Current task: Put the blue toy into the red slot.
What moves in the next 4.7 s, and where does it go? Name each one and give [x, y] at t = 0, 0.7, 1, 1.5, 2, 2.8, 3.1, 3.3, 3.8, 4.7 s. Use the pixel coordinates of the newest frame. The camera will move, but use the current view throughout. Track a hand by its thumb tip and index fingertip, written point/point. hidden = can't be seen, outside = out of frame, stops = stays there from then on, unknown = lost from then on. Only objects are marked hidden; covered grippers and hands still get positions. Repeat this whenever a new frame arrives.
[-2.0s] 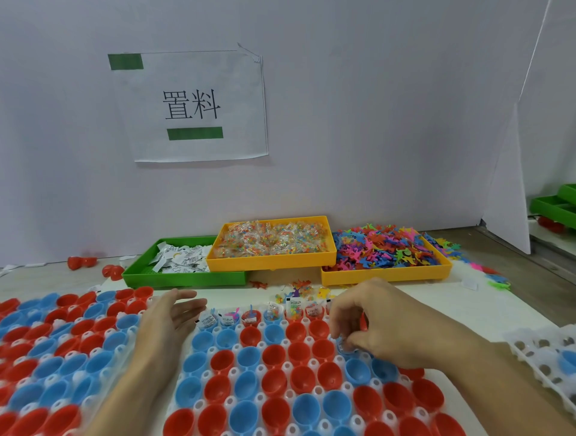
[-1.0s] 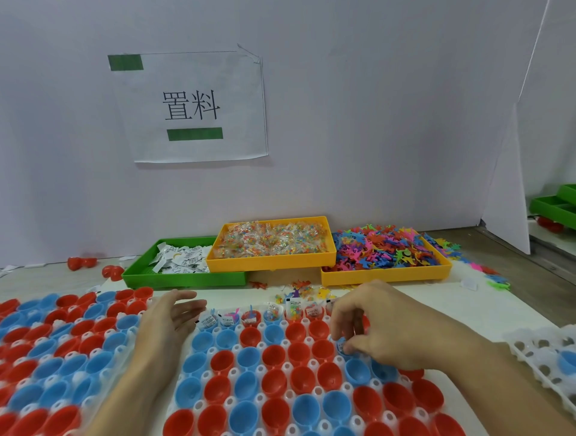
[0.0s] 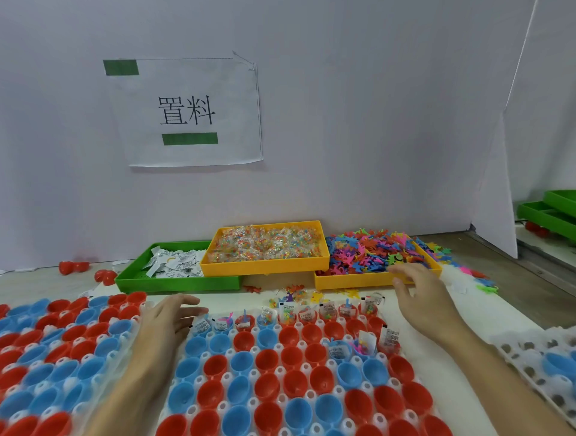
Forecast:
small orange-red toy: [293, 289] [293, 289] [293, 289] [294, 293] [294, 288] [317, 302] [322, 341] [325, 352] [326, 361] [326, 361]
small purple toy: [289, 298] [289, 298] [289, 298] [289, 296] [289, 294] [313, 308] [319, 345] [318, 346] [300, 359] [301, 358]
left hand: [181, 303]/[201, 300] [203, 290]/[214, 297] [282, 279]/[286, 281] [288, 290]/[293, 286] [286, 283]/[294, 281] [311, 295]/[320, 297] [320, 328]/[332, 339] [322, 331]/[336, 334] [305, 346]/[311, 340] [305, 290]/[305, 285]
right hand: [396, 278]/[386, 267] [395, 280]/[380, 273] [394, 278]/[379, 275] stops

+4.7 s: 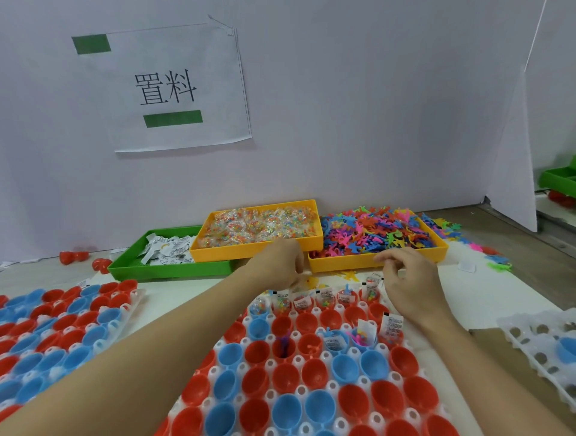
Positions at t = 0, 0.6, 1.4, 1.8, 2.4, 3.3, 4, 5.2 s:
clear bag of colored beads: hidden [302, 301] [310, 341] stops
clear bag of colored beads: hidden hidden hidden hidden hidden [278, 295] [284, 341] [284, 344]
left hand: [299, 273]/[299, 268] [304, 296]/[305, 295] [310, 339]/[316, 337] [309, 316]/[315, 313] [294, 280]/[288, 279] [282, 292]/[285, 282] [288, 334]/[293, 336] [295, 316]/[292, 312]
right hand: [389, 259]/[373, 259] [389, 260]/[372, 259] [388, 259]/[373, 259] [389, 259]/[373, 259] [389, 259]/[373, 258] [389, 258]/[373, 258] [389, 259]/[373, 258] [374, 275]/[380, 270]

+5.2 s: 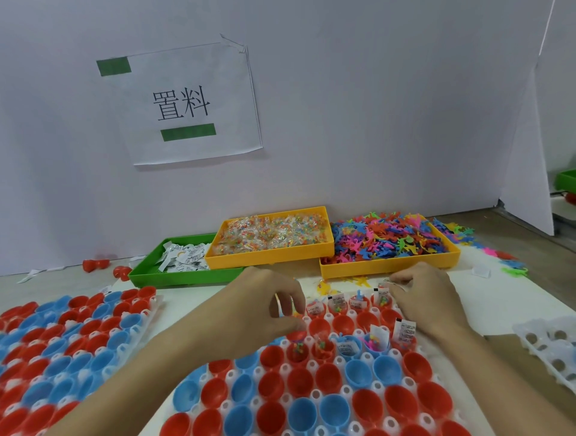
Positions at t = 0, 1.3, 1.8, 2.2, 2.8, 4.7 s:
white printed packet: hidden [281, 255] [283, 326] [289, 335] [299, 348] [293, 352]
white printed packet: hidden [290, 273] [345, 310] [336, 316] [323, 325] [322, 345]
left hand: [308, 322]/[305, 318] [300, 254]/[293, 259] [295, 313]/[289, 312] unknown
right hand: [385, 280]/[391, 275] [291, 273]/[262, 228] [334, 316]/[310, 284] unknown

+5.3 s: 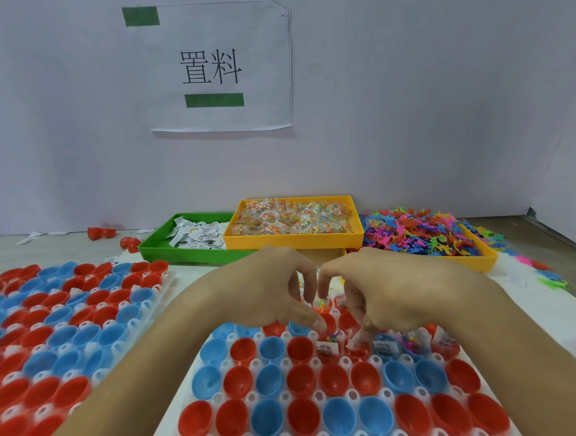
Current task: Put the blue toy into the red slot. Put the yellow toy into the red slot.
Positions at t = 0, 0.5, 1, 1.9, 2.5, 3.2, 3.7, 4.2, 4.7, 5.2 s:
small blue toy: hidden hidden hidden hidden hidden [390, 224] [325, 230] [305, 274] [301, 336] [299, 346]
left hand: [331, 326]/[314, 300] [327, 320]/[314, 298] [328, 318]/[317, 303] [323, 294]/[304, 287] [316, 275]/[301, 276] [322, 268]/[310, 267] [319, 229]/[321, 226] [297, 268]/[299, 267] [302, 328]/[304, 327] [307, 334]/[309, 332]

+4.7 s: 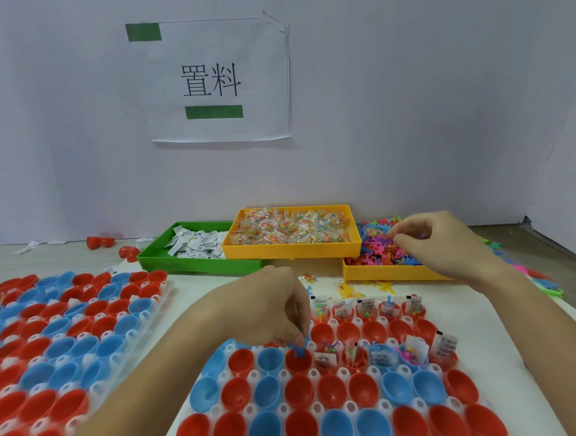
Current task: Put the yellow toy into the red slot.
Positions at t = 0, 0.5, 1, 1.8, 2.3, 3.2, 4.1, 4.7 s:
small blue toy: [299, 347] [298, 357] stops
clear bag of colored beads: hidden hidden hidden hidden hidden [349, 281] [352, 269] [321, 260]
left hand: [301, 339]/[303, 337] [306, 345]/[307, 343] [306, 355]/[308, 348] [320, 316]/[314, 308] [322, 305]/[313, 305] [323, 302]/[314, 304] [319, 287]/[316, 281] [317, 252]/[317, 251]
right hand: [395, 235]/[386, 237] [395, 255]/[388, 260] [362, 258]/[363, 281] [353, 259]/[370, 291] [354, 261]/[369, 296] [345, 262]/[350, 287] [355, 263]/[341, 247] [322, 237]/[320, 249]

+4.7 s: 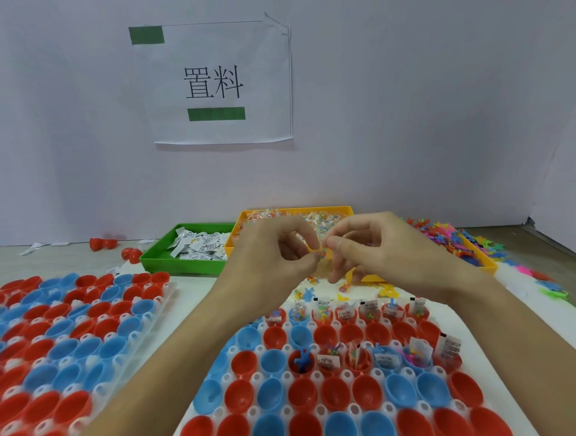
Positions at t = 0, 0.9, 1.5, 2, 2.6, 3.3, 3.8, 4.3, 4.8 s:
clear bag of colored beads: [324, 262] [319, 269] [303, 339] [302, 362] [302, 364] stops
left hand: [320, 254]/[319, 253] [323, 277]/[317, 259] [315, 325]/[314, 319] [310, 353]/[300, 343] [319, 365]/[304, 334] [321, 345]/[302, 338] [312, 357]/[296, 338] [264, 269]/[274, 279] [252, 288]/[266, 302]
right hand: [325, 239]/[322, 250] [323, 272]/[318, 267] [330, 250]/[324, 257] [333, 247]/[328, 255] [341, 242]/[335, 253] [346, 240]/[341, 249] [355, 237]/[350, 246] [367, 245]/[359, 262] [351, 262]/[354, 293]

